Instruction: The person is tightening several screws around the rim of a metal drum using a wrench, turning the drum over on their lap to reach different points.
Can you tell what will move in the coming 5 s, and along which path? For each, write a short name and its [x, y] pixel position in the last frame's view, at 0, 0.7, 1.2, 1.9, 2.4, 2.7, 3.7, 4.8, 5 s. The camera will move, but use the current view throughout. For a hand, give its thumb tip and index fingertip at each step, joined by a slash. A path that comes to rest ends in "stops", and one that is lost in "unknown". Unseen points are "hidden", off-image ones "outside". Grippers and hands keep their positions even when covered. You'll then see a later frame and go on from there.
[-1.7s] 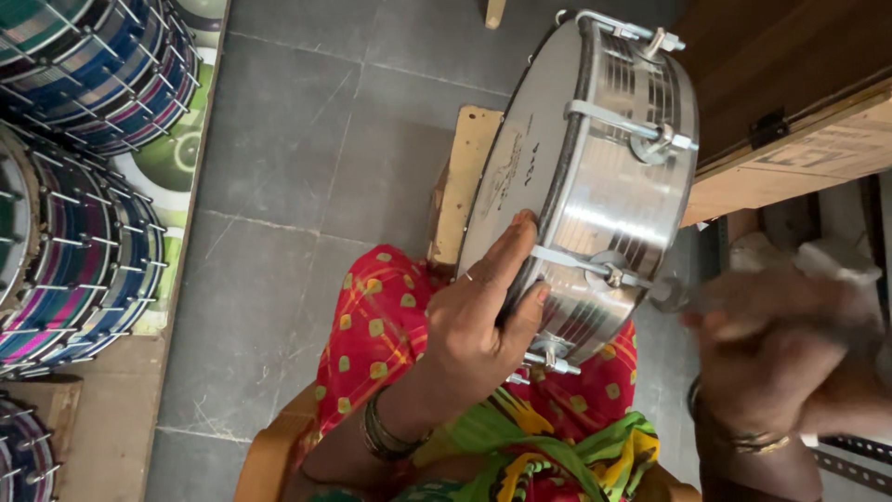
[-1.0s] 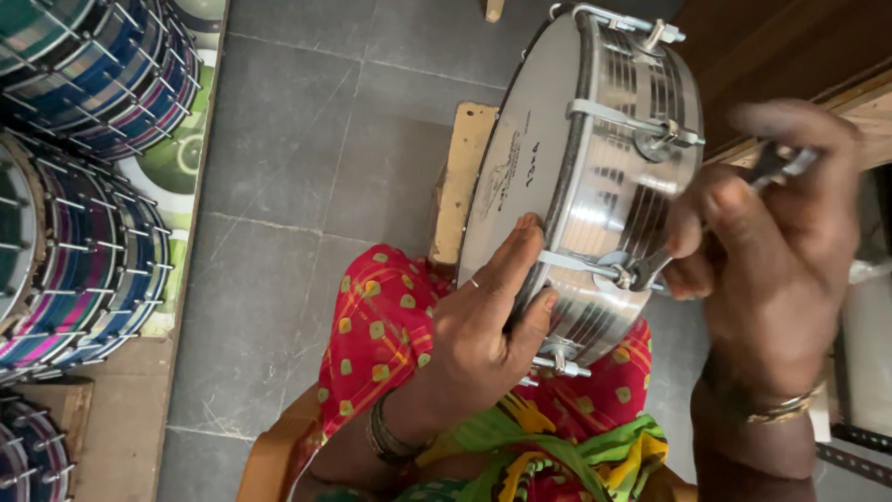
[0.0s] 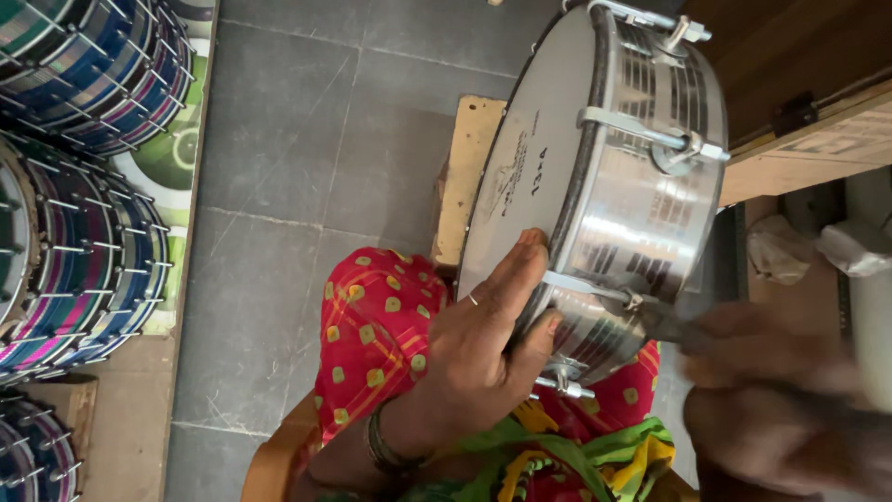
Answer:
shiny steel drum with white head: [592, 192] [594, 196] [596, 195] [585, 190] [575, 176] [588, 182] [607, 226] [596, 221] [598, 226]
metal open-ended wrench: [767, 379] [779, 293] [765, 307] [765, 329] [759, 395] [765, 318] [763, 373] [803, 377] [819, 345]
left hand: [553, 312]/[532, 244] [553, 313]/[533, 247] [555, 312]/[536, 244] [550, 310]/[525, 242] [549, 309]/[525, 244] [561, 318]/[543, 256] [615, 347]/[563, 213] [568, 357]/[575, 290] [562, 360]/[541, 268]
right hand: [749, 297]/[787, 248] [779, 238]/[812, 180] [770, 251]/[802, 200] [800, 263]/[739, 283] [754, 370]/[735, 365] [767, 291]/[757, 306] [721, 384]/[785, 348] [765, 402]/[766, 383] [797, 315]/[820, 277]

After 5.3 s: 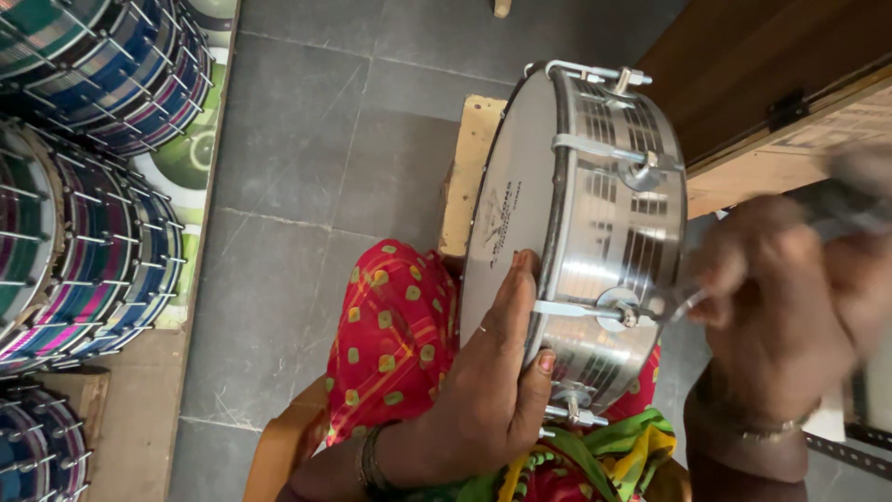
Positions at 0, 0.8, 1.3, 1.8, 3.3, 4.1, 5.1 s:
metal open-ended wrench: [767, 248] [753, 290] [720, 245] [751, 383] [760, 305] [719, 235] [752, 332]
right hand: [764, 231]/[764, 198] [756, 263]/[784, 204] [739, 214]/[767, 154] [742, 319]/[797, 265] [709, 292]/[793, 225] [730, 240]/[699, 229] [742, 341]/[699, 332]

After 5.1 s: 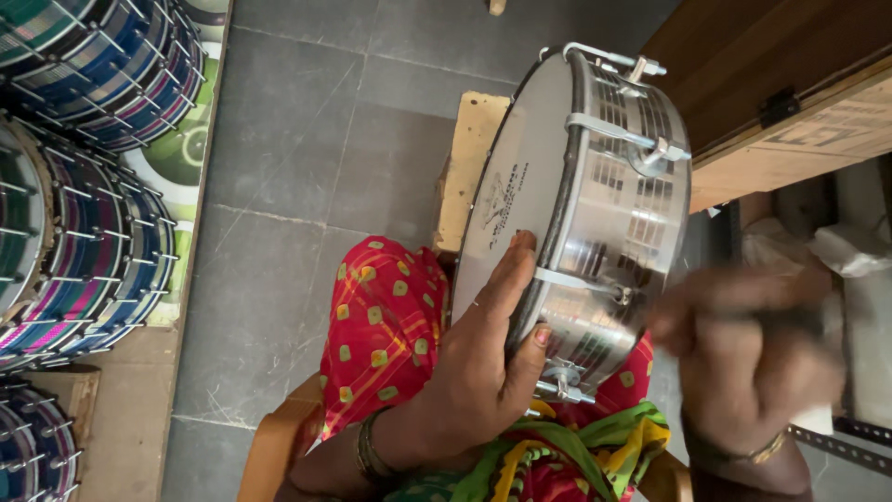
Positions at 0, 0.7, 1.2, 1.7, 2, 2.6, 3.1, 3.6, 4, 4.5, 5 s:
metal open-ended wrench: [746, 315] [729, 232] [719, 251] [747, 375] [733, 393] [720, 391] [752, 387] [752, 260] [764, 296] [770, 369] [753, 228]
right hand: [737, 324]/[695, 317] [723, 238]/[807, 135] [730, 244]/[775, 218] [769, 413]/[733, 378] [754, 410]/[699, 363] [734, 358]/[692, 322] [748, 400]/[707, 357] [796, 267]/[757, 265] [736, 288]/[744, 242] [768, 355]/[762, 346] [761, 221]/[759, 197]

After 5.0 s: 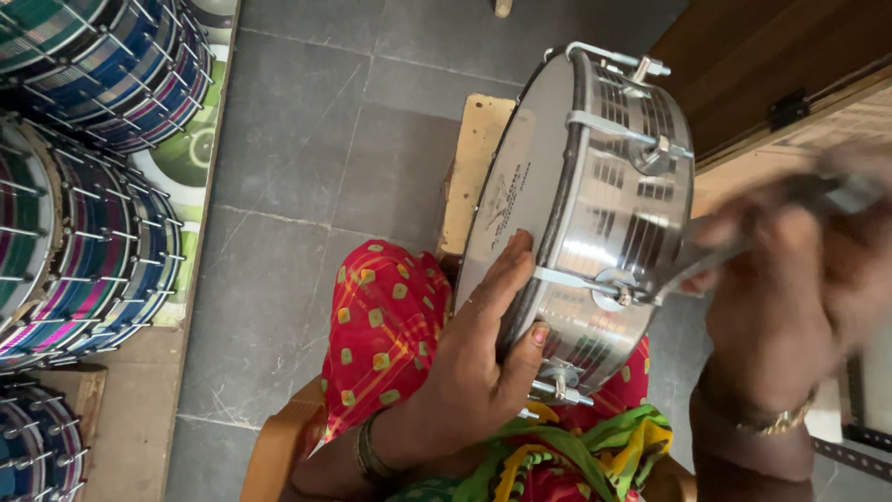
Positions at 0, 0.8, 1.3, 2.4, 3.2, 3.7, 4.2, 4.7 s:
metal open-ended wrench: [760, 230] [780, 298] [708, 220] [779, 338] [760, 328] [799, 279] [760, 288] [737, 345]
right hand: [769, 223]/[766, 198] [777, 247]/[801, 206] [741, 196]/[731, 163] [788, 319]/[821, 268] [759, 318]/[801, 276] [813, 270]/[790, 231] [765, 273]/[812, 222] [782, 341]/[713, 318]

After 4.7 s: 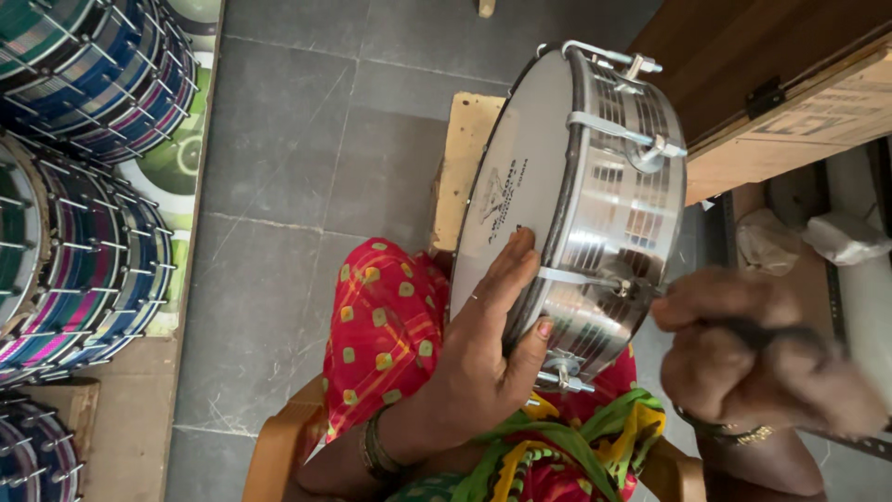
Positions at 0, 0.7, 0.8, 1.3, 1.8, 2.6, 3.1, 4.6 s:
metal open-ended wrench: [732, 329] [708, 213] [755, 235] [751, 329] [728, 226] [767, 293] [760, 315] [737, 367]
left hand: [541, 325]/[528, 256] [540, 326]/[524, 254] [544, 323]/[528, 253] [547, 331]/[536, 257] [543, 319]/[526, 247] [538, 333]/[528, 260] [541, 339]/[530, 266] [540, 344]/[523, 278]
right hand: [775, 323]/[707, 305] [739, 188]/[752, 155] [769, 234]/[762, 213] [732, 343]/[752, 327] [756, 216]/[793, 167] [801, 285]/[772, 292] [757, 289]/[743, 270] [661, 366]/[690, 362]

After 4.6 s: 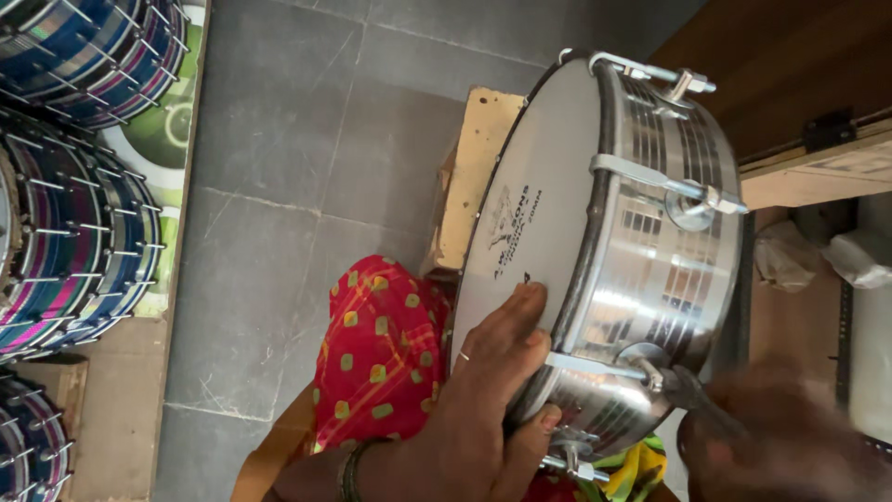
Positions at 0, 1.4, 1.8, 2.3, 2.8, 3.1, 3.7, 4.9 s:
shiny steel drum with white head: [599, 254] [593, 255] [596, 248] [590, 284] [583, 259] [587, 255] [599, 326] [528, 265]
metal open-ended wrench: [767, 453] [778, 444] [792, 320] [828, 431] [791, 427] [804, 345] [764, 308] hidden
left hand: [544, 406]/[532, 336] [544, 389]/[533, 308] [545, 393]/[540, 315] [543, 394]/[534, 315] [548, 392]/[534, 316] [548, 398]/[540, 323] [594, 325]/[558, 215] [474, 284]/[444, 178]
right hand: [677, 435]/[712, 439] [749, 431]/[729, 394] [792, 339]/[766, 319] [828, 435]/[774, 379] [762, 427]/[742, 392] [818, 341]/[782, 324] [785, 308]/[847, 213] [581, 224]/[552, 212]

